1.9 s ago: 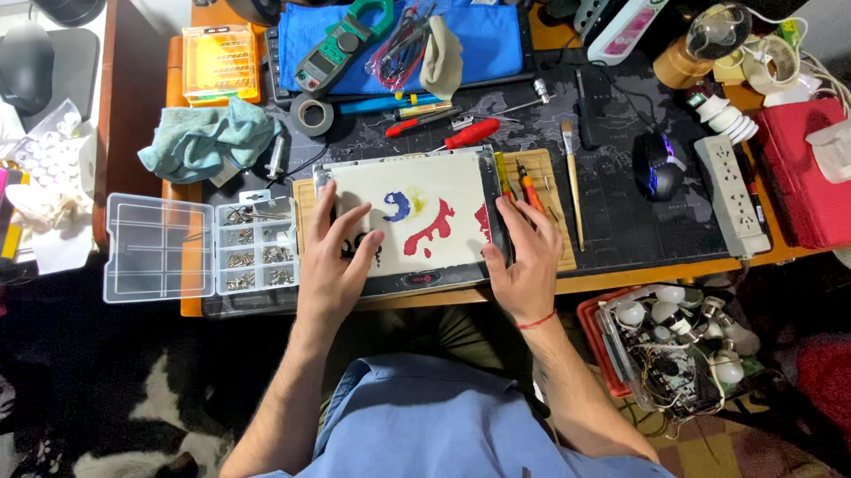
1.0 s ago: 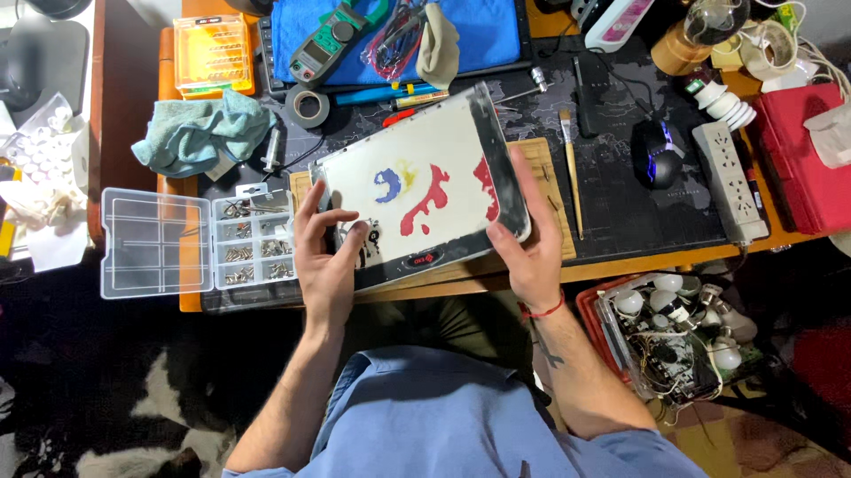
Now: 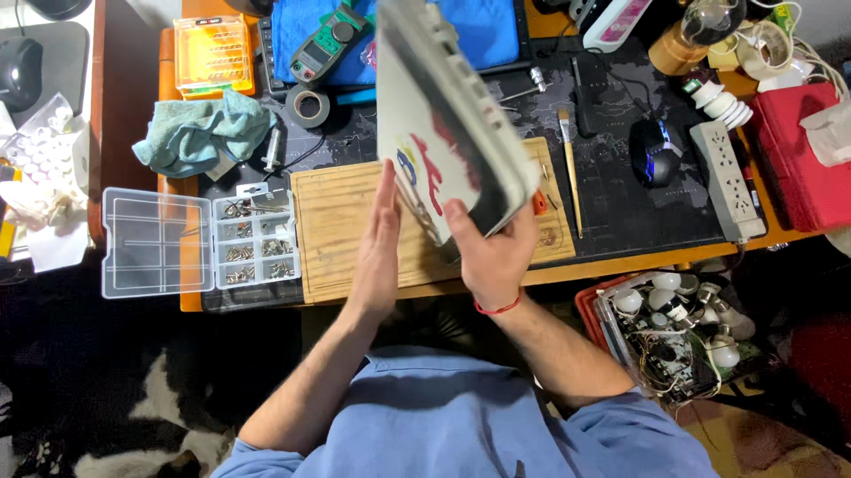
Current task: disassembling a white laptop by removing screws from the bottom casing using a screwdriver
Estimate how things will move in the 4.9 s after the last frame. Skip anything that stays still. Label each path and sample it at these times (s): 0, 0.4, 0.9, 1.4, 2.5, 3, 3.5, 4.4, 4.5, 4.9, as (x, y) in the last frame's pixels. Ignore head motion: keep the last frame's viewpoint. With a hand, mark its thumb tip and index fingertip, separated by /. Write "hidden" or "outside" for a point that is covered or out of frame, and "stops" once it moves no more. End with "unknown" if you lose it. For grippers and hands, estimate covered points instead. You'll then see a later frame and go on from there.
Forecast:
white laptop: (445, 119) (401, 190) (396, 214) (399, 209) (412, 205) stops
red and orange screwdriver: (539, 200) (539, 200) (539, 200) (539, 200) (556, 147) (570, 155) (573, 151) (410, 165) (406, 167) (405, 170)
left hand: (386, 207)/(387, 159) (271, 230)/(330, 158) (336, 211)/(304, 171) (335, 197)/(298, 168) (371, 213)/(329, 160) (411, 215)/(409, 190) (413, 220)/(410, 191) (399, 222)/(398, 214) (398, 223)/(397, 215) (396, 217)/(392, 212)
right hand: (443, 200)/(487, 167) (392, 267)/(375, 244) (363, 281)/(336, 270) (455, 238)/(463, 202) (530, 189)/(532, 175) (529, 193)/(542, 185) (525, 192)/(532, 183) (442, 210)/(441, 206) (440, 213)/(438, 200) (440, 213)/(434, 202)

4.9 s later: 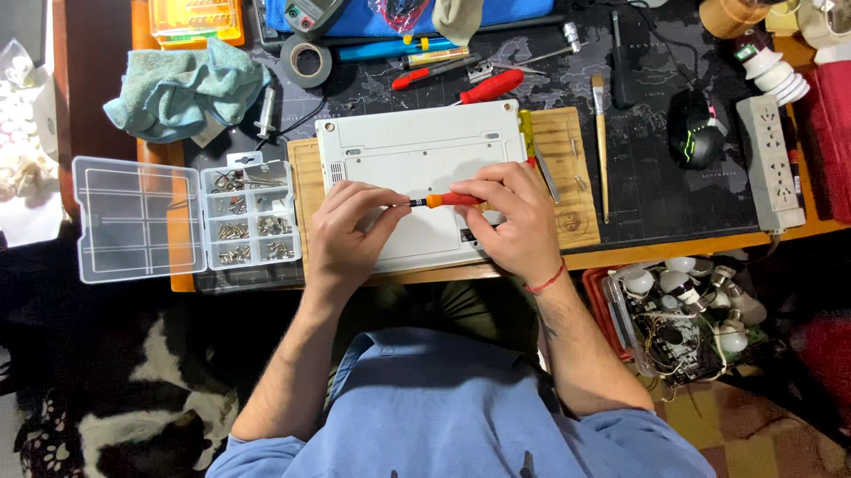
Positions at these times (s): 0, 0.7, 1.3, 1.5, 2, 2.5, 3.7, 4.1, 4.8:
red and orange screwdriver: (452, 199) (462, 179) (476, 174) (481, 173) (463, 223) (472, 222) (538, 214) (538, 218) (474, 218)
small metal screwdriver bit: (403, 203) (411, 198) (418, 193) stops
small metal screwdriver bit: (582, 183) (582, 183) (582, 183) (582, 183) (582, 183) (582, 183) (585, 181) (584, 180) (536, 191)
left hand: (409, 203)/(404, 199) (408, 196)/(408, 194) (407, 194)/(410, 182) (403, 194)/(409, 186) (454, 218)/(451, 214) (469, 236)/(460, 225) (521, 232)/(516, 217) (522, 234)/(519, 220) (460, 221)/(466, 215)
right hand: (458, 200)/(452, 188) (467, 184)/(464, 168) (476, 179)/(470, 164) (487, 181)/(480, 170) (445, 239)/(451, 213) (606, 188)/(604, 181) (581, 188)/(588, 180) (590, 186)/(592, 185) (541, 190)/(542, 177)

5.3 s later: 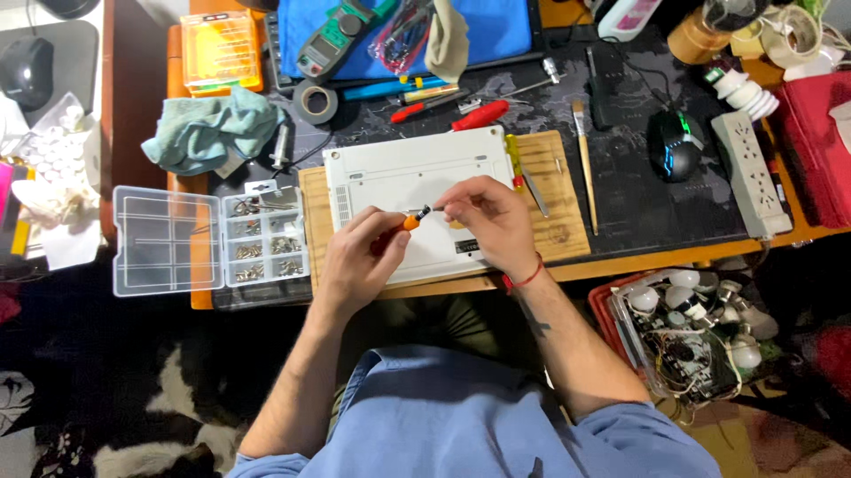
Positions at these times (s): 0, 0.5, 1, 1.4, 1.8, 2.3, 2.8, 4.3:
red and orange screwdriver: (402, 227) (397, 233) (403, 227) (395, 220) (385, 216) (386, 214) (393, 216) (431, 226)
small metal screwdriver bit: (414, 213) (414, 213) (414, 213) (413, 212) (412, 212) (411, 212) (423, 203) (541, 181)
small metal screwdriver bit: (437, 208) (438, 213) (433, 213) (430, 206) (415, 196) (398, 185) (398, 182) (379, 212)
left hand: (406, 231)/(409, 225) (409, 236)/(410, 225) (400, 228)/(407, 224) (395, 223)/(401, 215) (385, 218)/(392, 209) (385, 219)/(386, 207) (394, 221)/(392, 213) (423, 232)/(418, 216)
right hand: (444, 207)/(444, 197) (443, 209)/(444, 200) (432, 212)/(433, 207) (427, 218)/(427, 195) (414, 210)/(406, 205) (413, 205)/(412, 199) (425, 205)/(432, 204) (455, 257)/(456, 209)

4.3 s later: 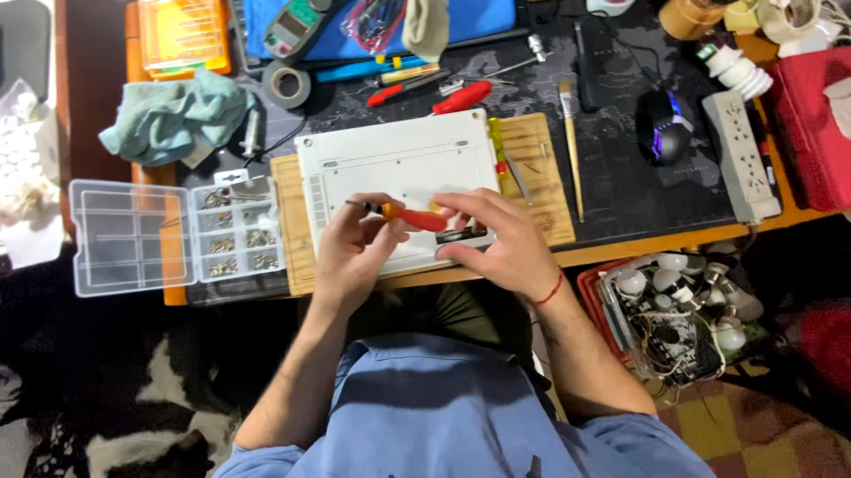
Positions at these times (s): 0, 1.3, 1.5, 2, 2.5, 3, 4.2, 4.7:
red and orange screwdriver: (410, 216) (338, 133) (346, 140) (349, 137) (348, 140) (355, 127) (322, 176) (305, 184)
small metal screwdriver bit: (354, 202) (307, 169) (321, 168) (327, 162) (325, 167) (332, 156) (311, 198) hidden
left hand: (402, 222)/(396, 205) (313, 238)/(338, 237) (319, 239)/(344, 236) (326, 236)/(346, 229) (327, 234)/(345, 221) (342, 229)/(350, 224) (316, 227)/(333, 241) (315, 225)/(331, 238)
right hand: (434, 249)/(434, 199) (331, 142)/(322, 113) (337, 151)/(333, 119) (341, 147)/(333, 111) (340, 150)/(335, 112) (353, 136)/(348, 105) (322, 192)/(293, 148) (305, 201)/(276, 170)

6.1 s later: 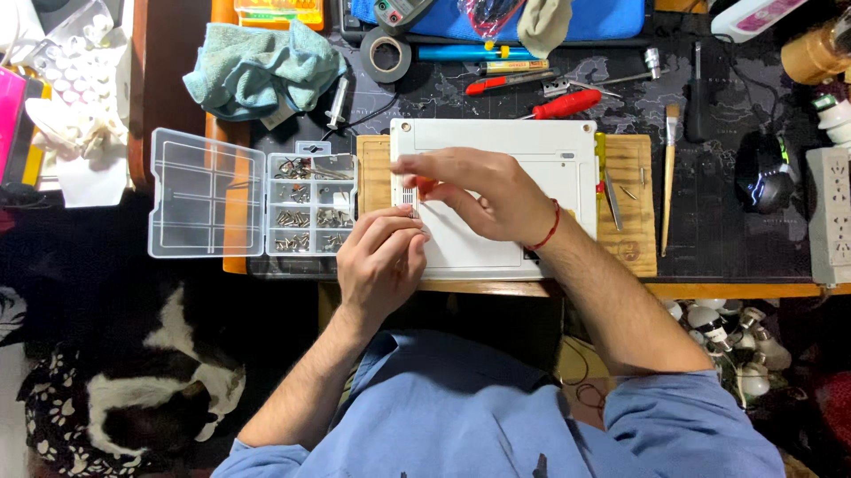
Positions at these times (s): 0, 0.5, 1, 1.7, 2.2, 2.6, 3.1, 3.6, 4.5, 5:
right hand: (428, 187)/(400, 165) (432, 186)/(408, 156) (431, 185)/(405, 170) (425, 199)/(414, 181) (427, 189)/(413, 158) (422, 197)/(409, 175) (429, 196)/(413, 171) (431, 195)/(418, 161) (430, 191)/(414, 164) (437, 184)/(412, 139)

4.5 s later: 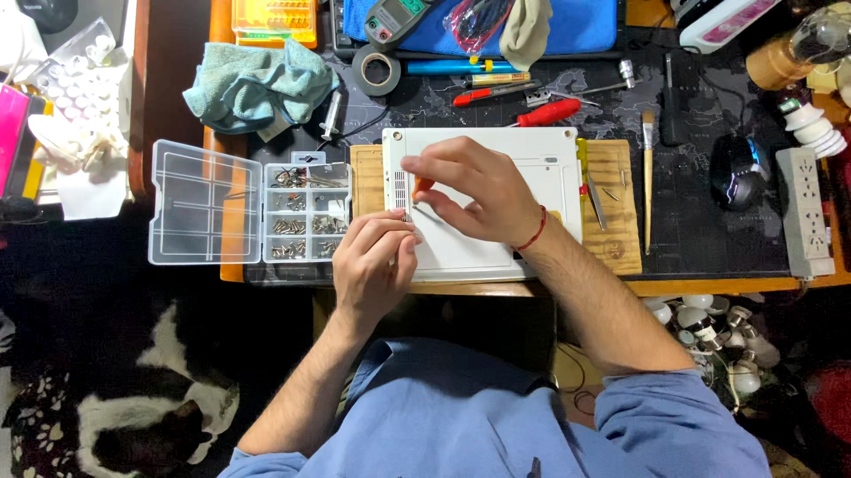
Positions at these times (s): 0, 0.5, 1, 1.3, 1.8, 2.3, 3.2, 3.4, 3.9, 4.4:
red and orange screwdriver: (423, 182) (428, 178) (430, 178) (429, 183) (431, 186) (463, 163) (479, 164) (475, 169) (478, 172) (465, 182)
small metal screwdriver bit: (415, 206) (414, 206) (414, 206) (418, 204) (425, 199) (431, 194) (435, 191) (431, 191) (436, 195) (422, 205)
left hand: (413, 234)/(419, 244) (410, 234)/(417, 242) (409, 231)/(415, 241) (409, 224)/(412, 224) (403, 212)/(406, 202) (405, 211)/(411, 202) (406, 197)/(402, 205) (405, 203)/(407, 205) (404, 204)/(403, 207) (388, 204)/(398, 201)
right hand: (422, 192)/(406, 166) (428, 186)/(404, 142) (438, 186)/(407, 146) (420, 195)/(406, 163) (424, 192)/(405, 162) (462, 170)/(446, 132) (465, 168)/(478, 140) (463, 172)/(476, 144) (464, 174)/(477, 146) (450, 189)/(460, 157)

